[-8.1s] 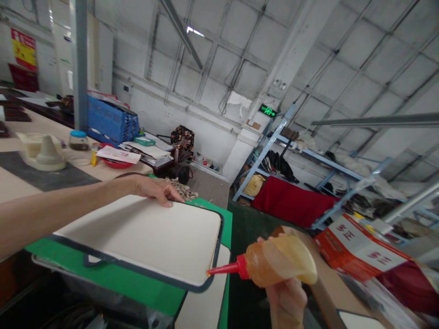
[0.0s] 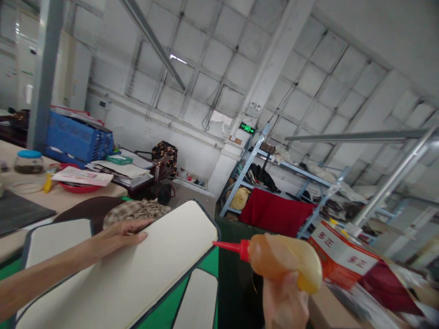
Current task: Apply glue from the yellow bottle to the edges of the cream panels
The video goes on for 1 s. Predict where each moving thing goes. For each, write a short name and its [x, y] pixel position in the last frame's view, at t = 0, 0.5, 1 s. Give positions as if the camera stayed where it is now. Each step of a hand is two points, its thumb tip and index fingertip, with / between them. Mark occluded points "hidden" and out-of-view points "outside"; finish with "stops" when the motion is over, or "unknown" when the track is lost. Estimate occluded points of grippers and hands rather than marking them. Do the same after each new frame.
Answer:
cream panel with dark border: [134, 277] [119, 287] [102, 298]
right hand: [288, 269]/[297, 250] [286, 267]/[285, 237] [283, 273]/[282, 239]

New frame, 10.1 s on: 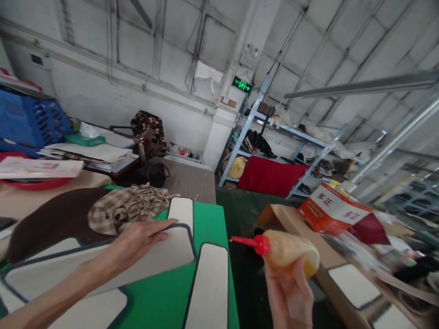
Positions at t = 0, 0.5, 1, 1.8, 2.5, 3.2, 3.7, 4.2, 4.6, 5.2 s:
yellow glue bottle with red nozzle: [288, 252] [336, 294] outside outside outside outside outside outside outside [354, 326]
cream panel with dark border: [113, 265] outside outside outside outside outside outside outside outside outside
left hand: [166, 235]/[170, 232] [212, 316]/outside outside outside [230, 322]/[223, 326] [232, 294]/[230, 295] [233, 284]/[230, 282] [227, 267]/[218, 260] [211, 236]/[207, 232] [195, 227]/[186, 228]
right hand: [302, 251]/[293, 240] [372, 311]/[332, 259] outside/[349, 278] outside/[396, 319] outside unknown

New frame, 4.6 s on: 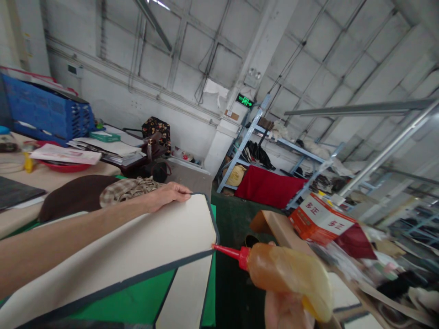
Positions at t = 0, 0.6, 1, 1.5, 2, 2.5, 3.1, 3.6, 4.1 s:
yellow glue bottle with red nozzle: [288, 274] [275, 253] [264, 248] [257, 245] [252, 245] [249, 247] [257, 225] [261, 232] [264, 235]
cream panel with dark border: [127, 256] [129, 265] [127, 266] [129, 267] [135, 272] [139, 282] [139, 268] [149, 254] [150, 254]
left hand: [195, 200]/[193, 204] [185, 197]/[179, 199] [186, 195]/[177, 199] [184, 197]/[175, 197] [181, 200]/[172, 201] [158, 230]/[164, 220] [165, 214]/[170, 205] [179, 205]/[185, 200] [185, 202]/[187, 199]
right hand: [296, 288]/[302, 258] [279, 264]/[289, 239] [268, 255]/[280, 233] [261, 252]/[272, 233] [256, 251]/[265, 231] [254, 250]/[261, 230] [262, 226]/[270, 214] [268, 233]/[272, 223] [272, 240]/[279, 223]

